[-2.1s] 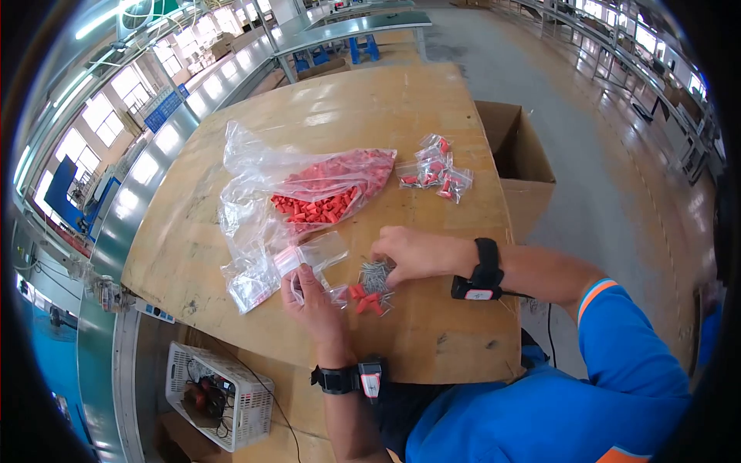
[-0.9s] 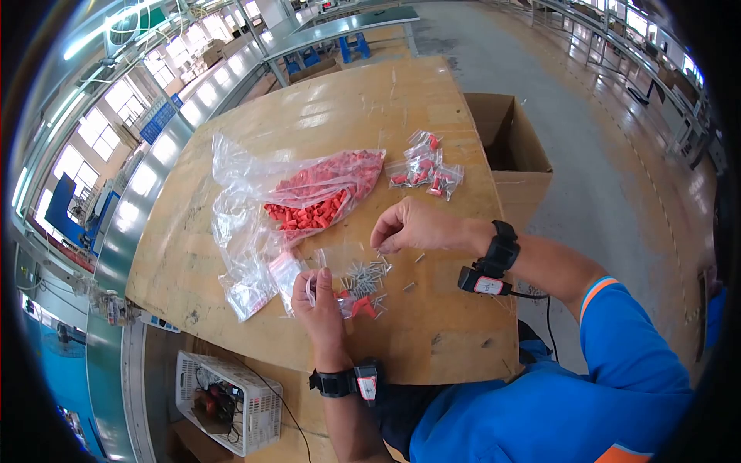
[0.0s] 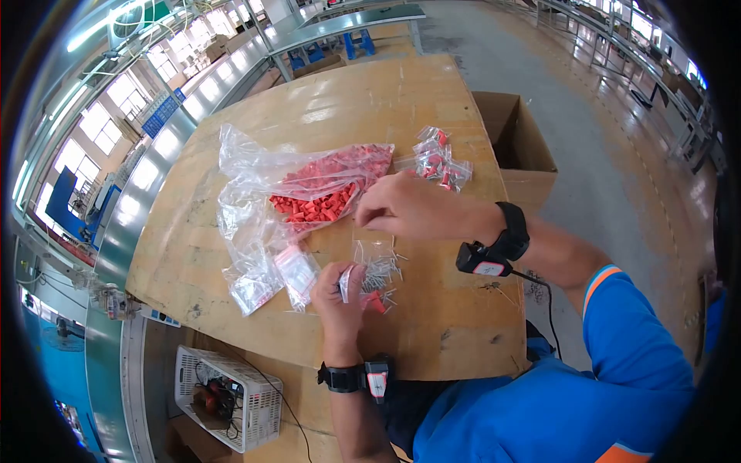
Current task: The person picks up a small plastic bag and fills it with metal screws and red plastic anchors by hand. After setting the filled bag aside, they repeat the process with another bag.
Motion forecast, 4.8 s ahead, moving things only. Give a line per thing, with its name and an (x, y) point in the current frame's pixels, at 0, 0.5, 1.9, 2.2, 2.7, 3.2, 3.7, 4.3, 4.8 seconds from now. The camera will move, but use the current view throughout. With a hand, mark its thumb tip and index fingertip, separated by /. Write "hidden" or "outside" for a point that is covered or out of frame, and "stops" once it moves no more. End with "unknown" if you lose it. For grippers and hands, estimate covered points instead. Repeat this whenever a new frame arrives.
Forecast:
small clear zip bag: (373, 259) (361, 255) (332, 252) (337, 253) (358, 273) (366, 277) (359, 262) (359, 278) (341, 250)
pinch of red plastic anchors: hidden hidden (357, 295) (362, 296) (361, 256) (386, 271) (362, 261) (351, 259) (343, 257)
left hand: (359, 268)/(353, 269) (346, 265)/(344, 268) (323, 265)/(323, 269) (330, 265)/(330, 270) (357, 264)/(351, 265) (358, 263)/(351, 264) (349, 265)/(344, 267) (355, 265)/(348, 266) (324, 268)/(326, 271)
right hand: (376, 235)/(368, 227) (407, 256)/(408, 249) (377, 303)/(366, 299) (382, 299)/(367, 294) (370, 250)/(360, 250) (354, 257)/(348, 250) (394, 270)/(388, 268) (358, 255)/(352, 254) outside

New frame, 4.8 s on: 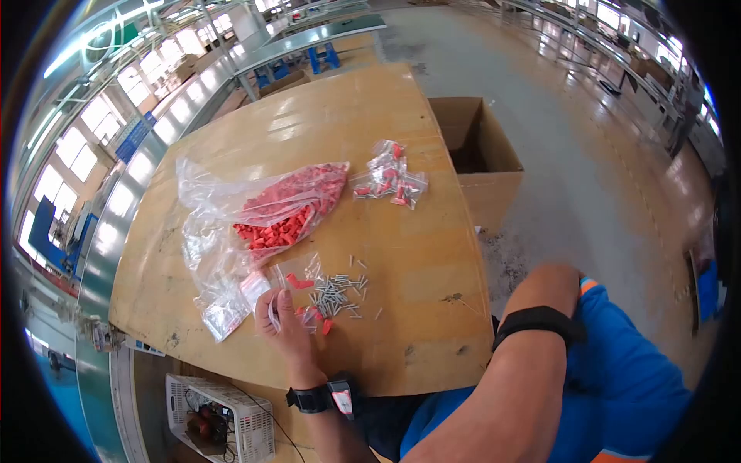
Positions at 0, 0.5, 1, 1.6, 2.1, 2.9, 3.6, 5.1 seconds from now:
small clear zip bag: (296, 274) (311, 284) (317, 283) stops
pinch of red plastic anchors: (299, 281) (319, 286) (313, 284) (308, 285) (309, 285) (311, 285) (310, 282) hidden
left hand: (282, 293)/(284, 296) (302, 289)/(301, 289) (299, 282)/(297, 281) (297, 282)/(299, 280) (301, 281)/(301, 280) (297, 283)/(301, 281) (293, 287)/(298, 289) (297, 287)/(299, 290)
right hand: outside (304, 267)/(298, 259) (308, 261)/(304, 265) (307, 265)/(304, 267) stops

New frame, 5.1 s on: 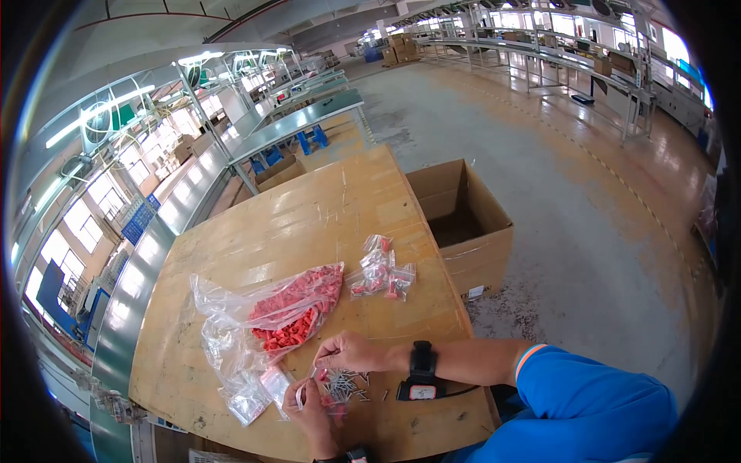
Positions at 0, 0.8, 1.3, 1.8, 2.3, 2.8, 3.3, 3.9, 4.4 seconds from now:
small clear zip bag: (328, 376) (331, 381) (331, 376) (332, 380) (333, 341) (347, 316) (360, 291) stops
small clear zip bag: (333, 406) (333, 406) (333, 406) (333, 406) (333, 406) (333, 406) (317, 394) (315, 382) (311, 373)
pinch of red plastic anchors: hidden hidden hidden (331, 385) (332, 346) (344, 320) (357, 295) stops
left hand: (309, 380)/(311, 383) (314, 380)/(316, 382) (312, 377)/(314, 377) (315, 377)/(317, 377) (310, 379)/(311, 379) (307, 380)/(309, 380) (288, 385)/(297, 390) (314, 377)/(315, 385) (300, 378)/(305, 382)
right hand: (319, 365)/(318, 366) (322, 370)/(320, 369) (320, 364)/(320, 365) (321, 369)/(321, 369) (327, 324)/(326, 328) (348, 332)/(348, 319) (323, 404)/(325, 395) (303, 368)/(306, 362) (309, 368)/(318, 368)

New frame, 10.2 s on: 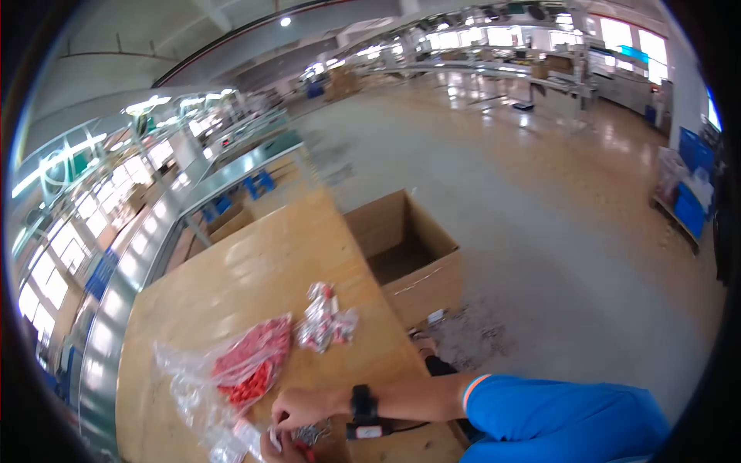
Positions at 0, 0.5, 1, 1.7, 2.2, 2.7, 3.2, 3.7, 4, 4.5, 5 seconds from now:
small clear zip bag: hidden hidden hidden hidden (284, 437) (283, 436) (266, 430) (279, 430) (309, 437) (319, 460) (298, 435)

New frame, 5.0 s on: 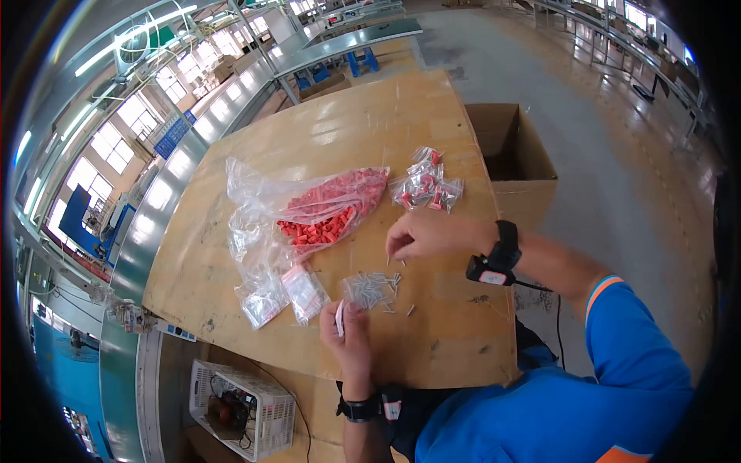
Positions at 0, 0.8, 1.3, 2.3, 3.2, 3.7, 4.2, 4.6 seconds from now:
small clear zip bag: (365, 292) (363, 310) (365, 310) (364, 308) (303, 301) (292, 312) (312, 299) (309, 303)
pinch of metal screws: (395, 279) (389, 282) (394, 279) (359, 275) hidden hidden hidden hidden
left hand: (350, 303)/(354, 306) (364, 311)/(359, 303) (364, 309)/(360, 302) (360, 308)/(357, 300) (284, 314)/(301, 324) (310, 318)/(320, 313) (303, 311)/(310, 315) (302, 314)/(311, 320)
right hand: (399, 260)/(396, 256) (404, 278)/(402, 271) (410, 278)/(408, 270) (370, 274)/(366, 268) outside (310, 304)/(297, 296) (329, 296)/(326, 295) (330, 298)/(338, 301)

